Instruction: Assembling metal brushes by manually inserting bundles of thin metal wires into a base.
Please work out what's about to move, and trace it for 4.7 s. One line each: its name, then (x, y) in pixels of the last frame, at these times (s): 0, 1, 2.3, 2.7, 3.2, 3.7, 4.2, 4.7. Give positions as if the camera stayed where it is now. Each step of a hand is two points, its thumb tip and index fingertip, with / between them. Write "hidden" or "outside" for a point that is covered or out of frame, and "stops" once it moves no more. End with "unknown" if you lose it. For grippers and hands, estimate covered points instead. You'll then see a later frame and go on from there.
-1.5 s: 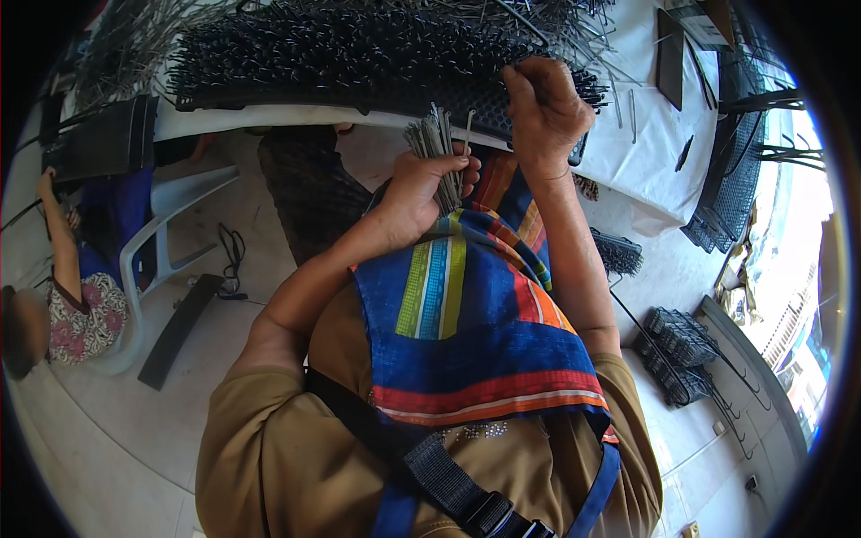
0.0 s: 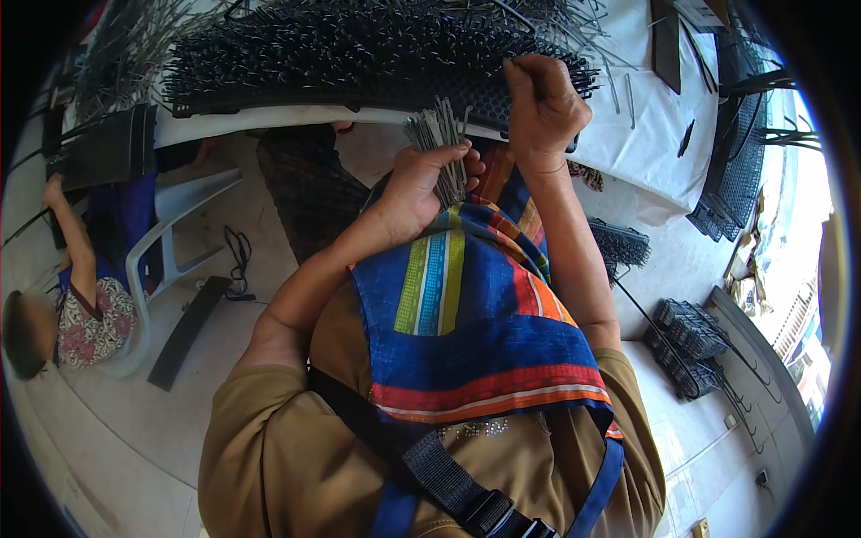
single hooked metal wire: hidden hidden (476, 124) (480, 122) (496, 131) hidden hidden hidden
right hand: (512, 65)/(520, 65) (481, 113)/(482, 91) (489, 95)/(499, 75) (495, 96)/(503, 87) (519, 107)/(529, 101) (532, 87)/(539, 87) (529, 78)/(534, 77) (502, 89)/(501, 82)

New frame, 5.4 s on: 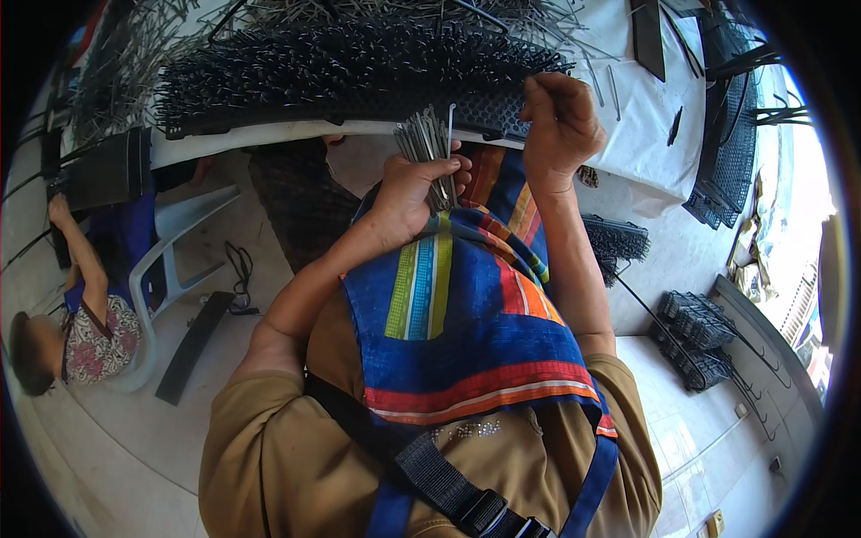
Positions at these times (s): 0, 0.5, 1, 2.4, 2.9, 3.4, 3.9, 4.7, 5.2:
bundle of thin metal wires: (429, 149) (426, 150) (429, 159) (414, 155) (430, 139) (406, 154) (385, 158) (389, 147) (388, 143)
single hooked metal wire: hidden hidden hidden hidden (466, 111) (449, 149) hidden hidden hidden
left hand: (454, 160)/(457, 149) (450, 161)/(454, 147) (450, 172)/(457, 157) (437, 159)/(439, 149) (459, 150)/(457, 128) (435, 166)/(438, 152) (411, 167)/(415, 153) (412, 155)/(419, 145) (410, 152)/(413, 146)
right hand: (527, 85)/(534, 85) (451, 149)/(450, 138) (480, 76)/(488, 71) (511, 111)/(519, 91) (488, 118)/(474, 100) (460, 125)/(463, 118) (447, 72)/(450, 70) (434, 99)/(437, 91) (426, 54)/(431, 50)

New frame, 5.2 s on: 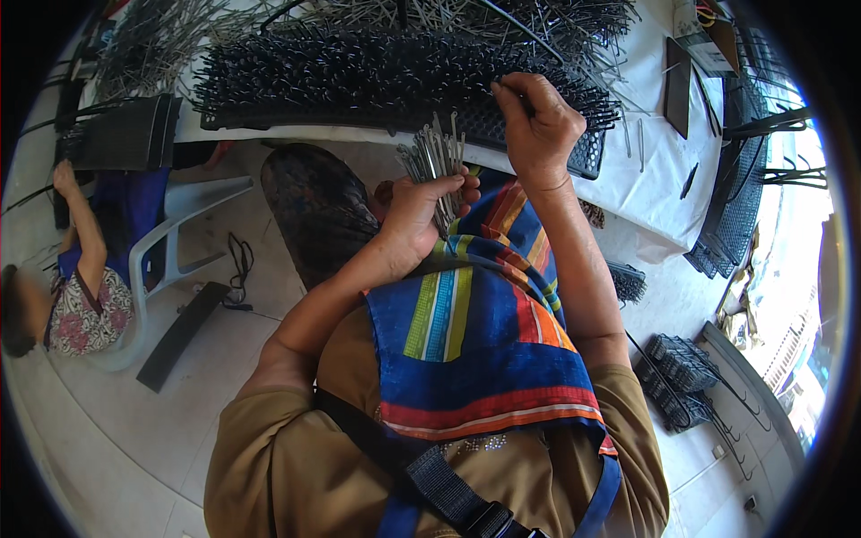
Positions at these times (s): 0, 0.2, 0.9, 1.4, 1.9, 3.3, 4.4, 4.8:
bundle of thin metal wires: (439, 164) (435, 168) (438, 172) (446, 175) (454, 171) (448, 172) (454, 173) (457, 175)
single hooked metal wire: hidden (464, 136) (495, 169) hidden hidden hidden hidden hidden
single hooked metal wire: hidden hidden (462, 144) (473, 145) (500, 156) hidden hidden hidden
left hand: (460, 178)/(462, 171) (460, 177)/(463, 174) (461, 182)/(469, 182) (468, 181)/(473, 183) (476, 184)/(482, 175) (473, 182)/(477, 173) (476, 180)/(480, 176) (480, 183)/(483, 175)
right hand: (499, 87)/(506, 85) (485, 103)/(483, 95) (516, 143)/(526, 142) (502, 104)/(506, 99) (511, 130)/(519, 126) (548, 115)/(559, 120) (516, 128)/(493, 88) (512, 139)/(498, 109)

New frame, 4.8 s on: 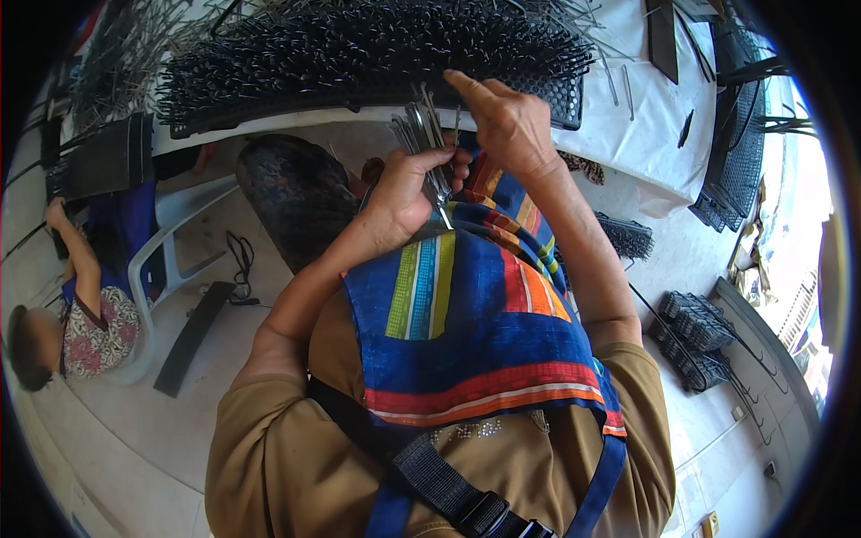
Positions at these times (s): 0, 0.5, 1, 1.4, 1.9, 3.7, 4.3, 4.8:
bundle of thin metal wires: (425, 141) (419, 138) (433, 147) (431, 159) (432, 163) (426, 153) stops
single hooked metal wire: (456, 125) (480, 121) hidden hidden hidden hidden hidden hidden
left hand: (450, 146)/(454, 137) (446, 146)/(451, 134) (453, 156)/(462, 155) (452, 175)/(459, 169) (458, 176)/(458, 172) (451, 168)/(454, 151) (454, 163)/(456, 154) (455, 161)/(458, 153)
right hand: (478, 95)/(457, 67) (508, 96)/(514, 90) (533, 76)/(533, 76) (512, 76)/(514, 72) (500, 69)/(501, 66) (553, 105)/(560, 106) (533, 81)/(541, 82) (496, 81)/(501, 73)

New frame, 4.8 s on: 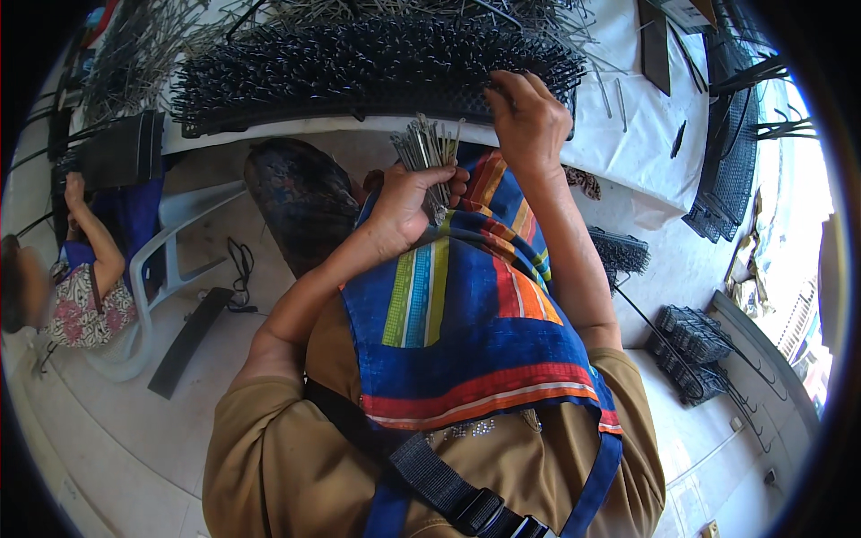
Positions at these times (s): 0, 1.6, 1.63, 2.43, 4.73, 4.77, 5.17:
bundle of thin metal wires: (430, 159) (393, 153) (394, 153) (391, 155) (422, 188) (419, 188) (412, 179)
left hand: (452, 169)/(455, 163) (416, 156)/(419, 148) (418, 156)/(421, 148) (418, 160)/(418, 150) (438, 205)/(442, 193) (440, 209)/(445, 197) (431, 196)/(436, 182)
right hand: (491, 94)/(496, 86) (426, 108)/(424, 100) (426, 116)/(424, 109) (453, 75)/(459, 73) (406, 152)/(409, 143) (405, 163)/(407, 159) (449, 161)/(445, 155)

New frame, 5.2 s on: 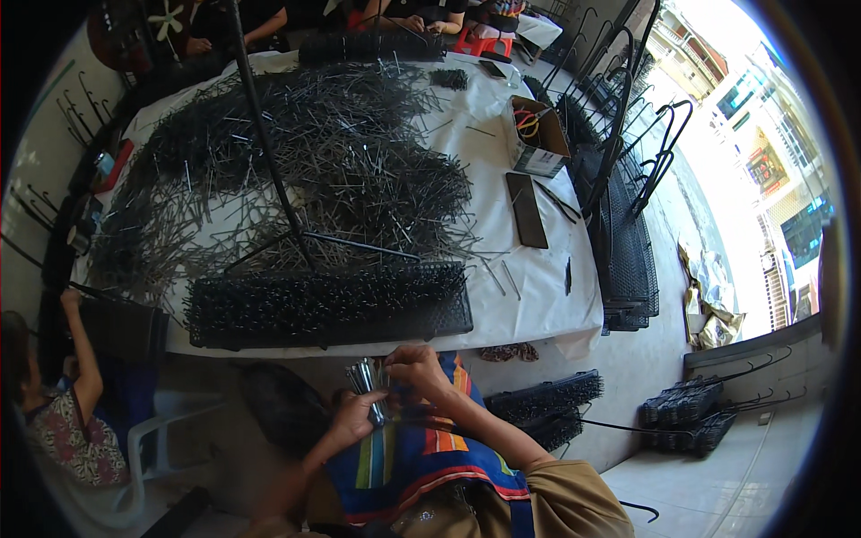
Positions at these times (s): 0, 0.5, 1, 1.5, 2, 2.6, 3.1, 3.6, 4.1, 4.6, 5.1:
bundle of thin metal wires: (367, 385) (365, 372) (356, 369) (357, 367) (359, 365) (361, 365) (362, 363) (361, 364) (360, 364) (363, 363) (366, 362)
left hand: (383, 394)/(385, 384) (378, 378)/(381, 372) (371, 371)/(375, 368) (376, 366)/(378, 362) (377, 368)/(379, 360) (380, 368)/(380, 363) (379, 366)/(380, 362) (377, 366)/(381, 360) (375, 368)/(378, 362) (378, 366)/(383, 360) (385, 365)/(388, 359)
right hand: (389, 366)/(385, 362) (415, 313)/(420, 303) (388, 305)/(388, 302) (384, 330)/(384, 318) (402, 301)/(405, 298) (379, 305)/(376, 299) (379, 313)/(378, 305) (386, 325)/(382, 301) (387, 307)/(390, 306) (375, 312)/(377, 308) (392, 328)/(393, 322)

